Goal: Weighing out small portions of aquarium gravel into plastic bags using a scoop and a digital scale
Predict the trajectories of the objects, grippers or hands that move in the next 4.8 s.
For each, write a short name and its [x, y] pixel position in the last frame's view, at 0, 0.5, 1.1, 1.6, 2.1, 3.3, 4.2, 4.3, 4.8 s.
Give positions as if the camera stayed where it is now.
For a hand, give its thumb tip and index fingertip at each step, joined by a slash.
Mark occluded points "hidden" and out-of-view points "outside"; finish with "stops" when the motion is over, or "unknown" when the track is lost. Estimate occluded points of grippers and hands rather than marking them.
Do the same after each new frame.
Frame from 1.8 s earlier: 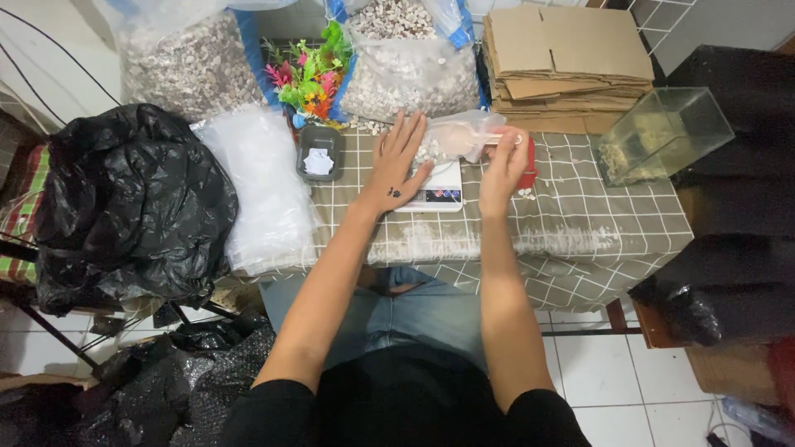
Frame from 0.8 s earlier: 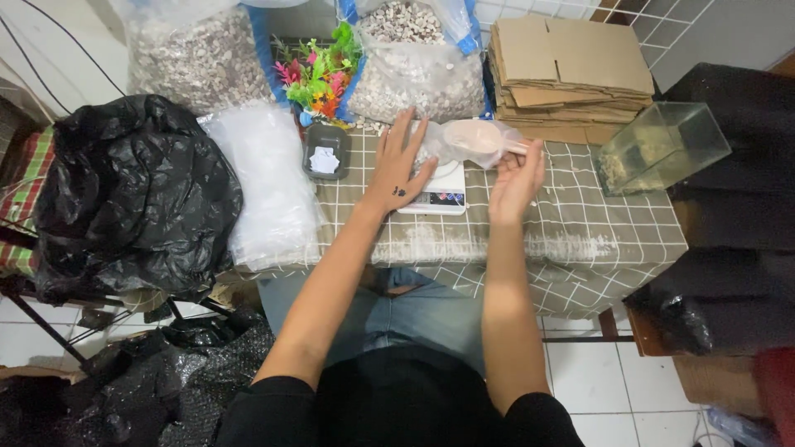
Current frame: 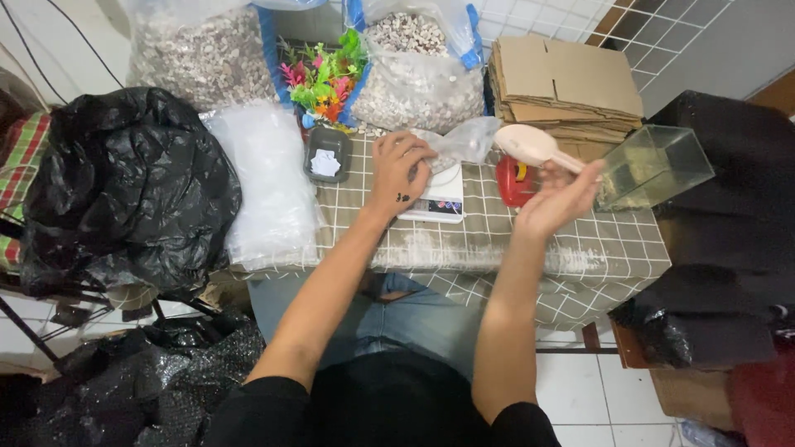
pale pink plastic scoop: [540, 149] [474, 32] [547, 170] [528, 182] [476, 156] [471, 137] [559, 132] [537, 92] [482, 79]
left hand: [423, 160]/[437, 158] [419, 165]/[438, 159] [406, 147]/[417, 120] [413, 149]/[422, 141] [423, 160]/[431, 144] [428, 158]/[426, 141] [404, 133]/[412, 130] [403, 133]/[409, 130] [409, 145]/[414, 150]
right hand: [602, 162]/[582, 164] [473, 43]/[468, 31] [609, 178]/[584, 174] [588, 188]/[566, 185] [508, 161]/[501, 158] [514, 125]/[502, 131] [616, 133]/[602, 138] [566, 85]/[570, 97] [507, 69]/[499, 72]

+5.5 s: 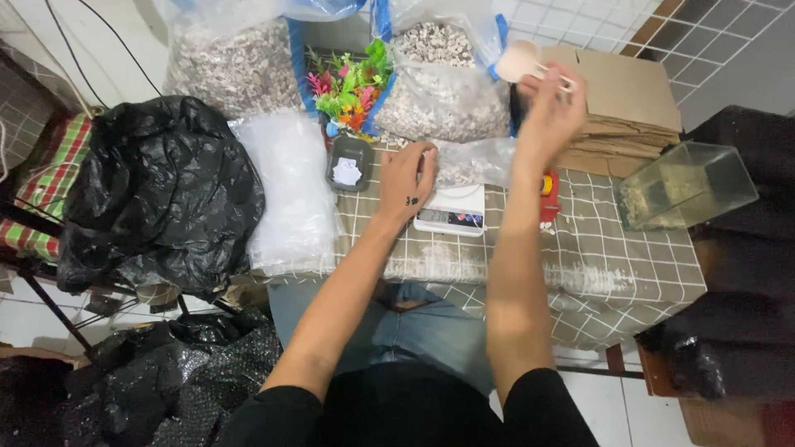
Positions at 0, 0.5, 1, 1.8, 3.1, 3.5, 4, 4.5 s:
pale pink plastic scoop: [528, 66] [573, 179] [514, 164] [497, 160] [521, 164] [573, 182] [565, 95] [544, 107]
left hand: [432, 152]/[438, 156] [430, 160]/[442, 145] [423, 168]/[439, 157] [445, 179]/[452, 162] [437, 167]/[434, 164] [413, 151]/[420, 140] [407, 145]/[414, 135] [414, 148]/[423, 141]
right hand: [553, 73]/[550, 65] [628, 187]/[609, 183] [557, 162]/[544, 158] [540, 152]/[525, 154] [568, 167]/[557, 166] [628, 193]/[615, 192] [612, 108]/[609, 101] [573, 119]/[564, 104]

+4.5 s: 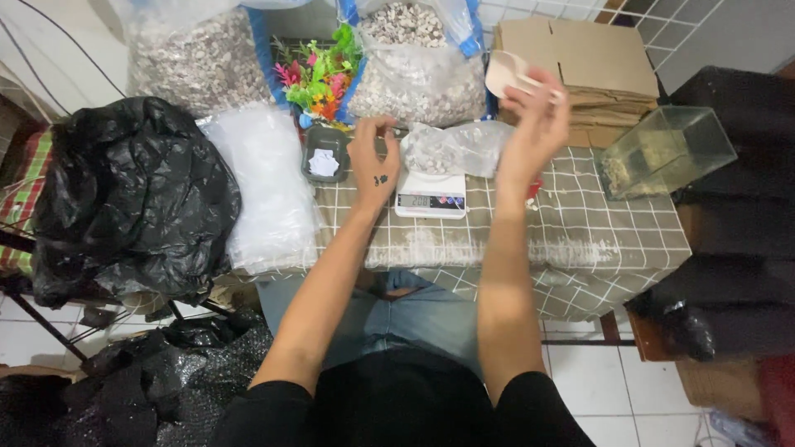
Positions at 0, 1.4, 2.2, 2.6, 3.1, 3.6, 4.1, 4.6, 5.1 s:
pale pink plastic scoop: [513, 77] [488, 155] [469, 149] [471, 148] [528, 156] [580, 124] [493, 42] [543, 175] [495, 154]
left hand: [386, 132]/[395, 123] [417, 174]/[422, 122] [418, 172]/[419, 114] [424, 161]/[429, 119] [386, 135]/[358, 92] [387, 131]/[372, 96] [408, 145]/[414, 124] [409, 141]/[418, 127] [409, 142]/[417, 133]
right hand: [543, 87]/[533, 73] [552, 145]/[531, 144] [514, 146]/[505, 146] [512, 148]/[510, 151] [584, 161]/[573, 162] [643, 139]/[631, 141] [506, 48]/[498, 37] [595, 185]/[573, 180] [543, 154]/[523, 153]

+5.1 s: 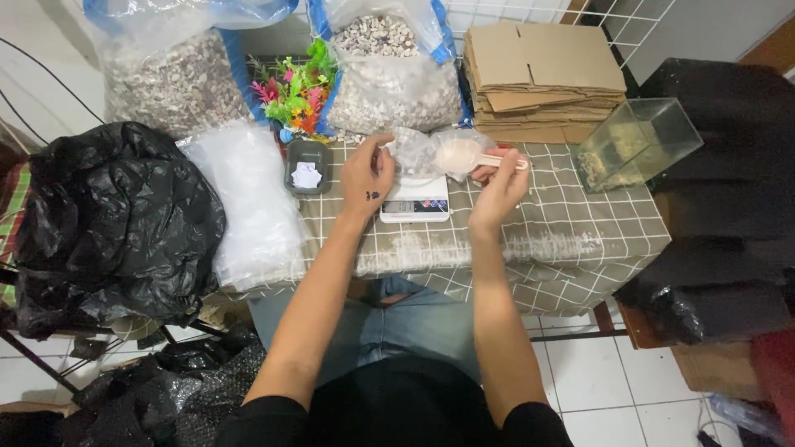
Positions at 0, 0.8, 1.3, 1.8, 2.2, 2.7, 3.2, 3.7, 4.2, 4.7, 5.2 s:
pale pink plastic scoop: [471, 156] [469, 152] [449, 158] [449, 161] [450, 159] [443, 157] [497, 152] [480, 63] [513, 87] [532, 161] [471, 158]
left hand: [386, 150]/[393, 141] [397, 171]/[403, 143] [395, 176]/[409, 147] [401, 173]/[409, 143] [410, 177]/[414, 147] [411, 166]/[406, 144] [390, 145]/[392, 141] [357, 131]/[362, 126] [358, 127]/[374, 124] [365, 138]/[378, 127] [379, 156]/[399, 128]
right hand: [517, 153]/[498, 154] [517, 151]/[495, 150] [484, 155]/[468, 154] [490, 155]/[473, 153] [483, 153]/[473, 153] [477, 156]/[465, 159] [542, 161]/[523, 160] [515, 65]/[505, 65] [542, 107]/[545, 96] [582, 192]/[563, 177] [517, 154]/[505, 153]

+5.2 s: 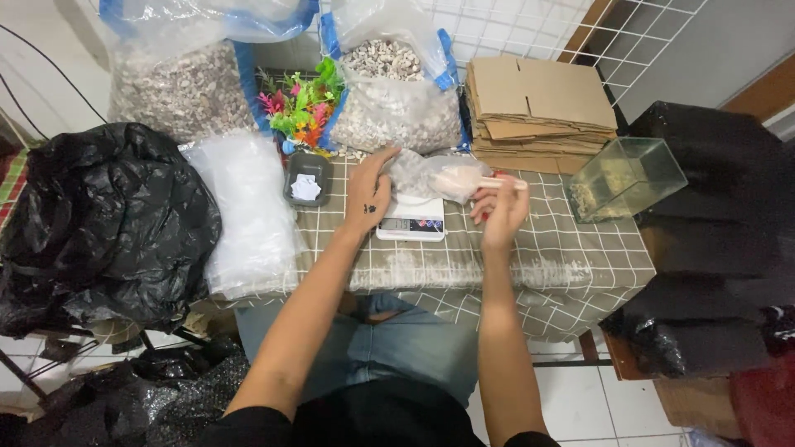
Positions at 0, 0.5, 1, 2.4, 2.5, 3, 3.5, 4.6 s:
pale pink plastic scoop: [470, 180] [480, 178] [452, 168] [503, 180] [511, 190] [512, 140] [490, 107] [508, 193]
left hand: [380, 173]/[401, 146] [376, 164]/[386, 149] [400, 179]/[406, 170] [370, 156]/[384, 153] [368, 156]/[381, 149] [358, 151]/[362, 142] [362, 153]/[370, 150] [377, 156]/[381, 150]
right hand: [514, 180]/[502, 178] [516, 182]/[509, 178] [480, 157]/[474, 162] [550, 195]/[530, 188] [559, 207]/[538, 198] [562, 153]/[549, 149] [499, 122]/[506, 111] [559, 207]/[537, 195]

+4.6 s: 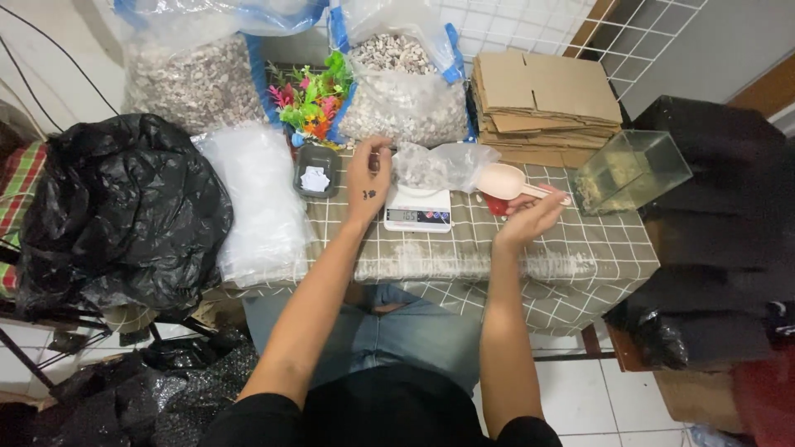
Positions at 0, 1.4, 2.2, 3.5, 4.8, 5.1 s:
pale pink plastic scoop: [513, 185] [433, 168] [516, 154] [523, 109] [466, 161] [464, 166]
left hand: [386, 147]/[390, 142] [402, 191]/[424, 143] [381, 168]/[380, 130] [408, 127]/[415, 117] [418, 153]/[426, 137] [396, 176]/[403, 159]
right hand: [564, 199]/[542, 187] [460, 153]/[449, 159] [565, 154]/[547, 153] [568, 102]/[551, 106] [494, 150]/[484, 163] [495, 158]/[484, 173]

